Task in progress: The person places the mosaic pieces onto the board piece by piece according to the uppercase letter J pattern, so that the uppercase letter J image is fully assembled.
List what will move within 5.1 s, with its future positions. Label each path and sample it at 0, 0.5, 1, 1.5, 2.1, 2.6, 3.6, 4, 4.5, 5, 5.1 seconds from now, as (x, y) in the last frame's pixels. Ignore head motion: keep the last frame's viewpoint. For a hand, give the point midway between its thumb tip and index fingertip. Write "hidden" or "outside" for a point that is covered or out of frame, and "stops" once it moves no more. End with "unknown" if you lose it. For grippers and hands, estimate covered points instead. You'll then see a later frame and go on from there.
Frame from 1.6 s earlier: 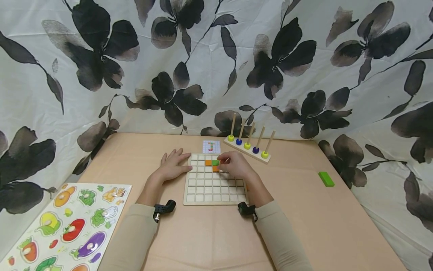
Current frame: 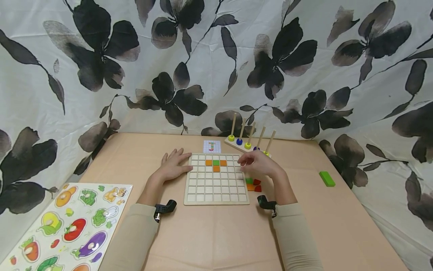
green square mosaic tile: (250, 181) (250, 181) (248, 180) (248, 181) (248, 181) (247, 173) (233, 164) (229, 163) (224, 166) (220, 171) (219, 172)
right hand: (239, 167) (244, 175) (246, 180) (247, 182) (246, 181) (245, 175) (233, 163) (228, 164) (224, 167) (219, 172) (218, 173)

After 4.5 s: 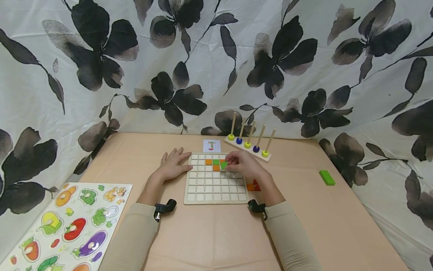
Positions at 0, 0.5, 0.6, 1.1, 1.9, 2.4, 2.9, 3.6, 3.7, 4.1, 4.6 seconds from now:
green square mosaic tile: (224, 166) (220, 170) (219, 171) (218, 173) stops
right hand: (224, 166) (219, 171) (218, 173) (217, 175) (216, 176) (216, 176) (221, 167) (243, 162) (246, 163) (246, 175) (249, 183)

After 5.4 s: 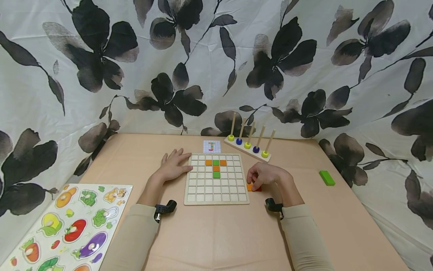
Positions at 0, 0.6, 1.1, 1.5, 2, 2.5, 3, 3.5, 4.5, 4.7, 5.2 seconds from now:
orange square mosaic tile: (250, 187) (251, 188) (250, 186) (251, 186) (251, 186) (249, 180) (233, 171) (226, 173) (219, 180) stops
right hand: (249, 188) (250, 189) (248, 188) (249, 188) (247, 185) (244, 178) (232, 171) (225, 174) (218, 181) stops

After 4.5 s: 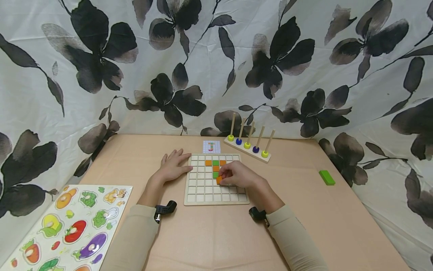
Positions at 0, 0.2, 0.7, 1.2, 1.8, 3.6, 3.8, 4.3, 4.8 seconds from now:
right hand: (218, 181) (217, 182) (216, 184) (215, 184) (220, 176) (250, 177) (253, 179) (255, 182) (251, 181)

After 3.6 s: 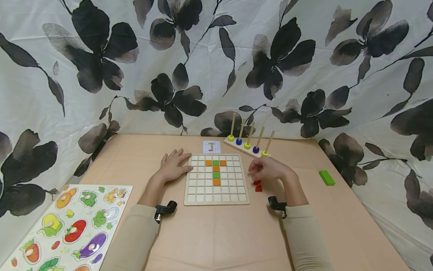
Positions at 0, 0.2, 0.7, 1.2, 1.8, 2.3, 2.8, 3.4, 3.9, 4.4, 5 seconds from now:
red quarter-circle mosaic tile: (257, 182) (257, 182) (256, 182) (253, 182) (248, 175) (239, 176) (234, 178) (230, 182) (227, 185) (225, 187) (219, 189)
right hand: (250, 177) (253, 180) (255, 182) (251, 182) (245, 177) (236, 175) (232, 178) (228, 181) (225, 186) (222, 188) (217, 189)

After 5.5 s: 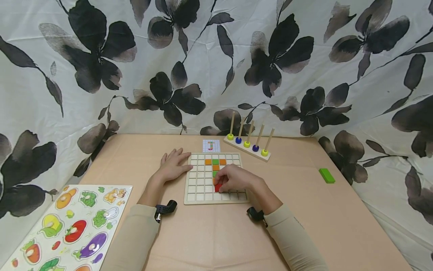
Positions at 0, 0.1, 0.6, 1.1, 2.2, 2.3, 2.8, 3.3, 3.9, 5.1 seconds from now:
right hand: (216, 190) (215, 190) (213, 189) (213, 190) (217, 181) (218, 180) (225, 174) (234, 172) (246, 170) (258, 186)

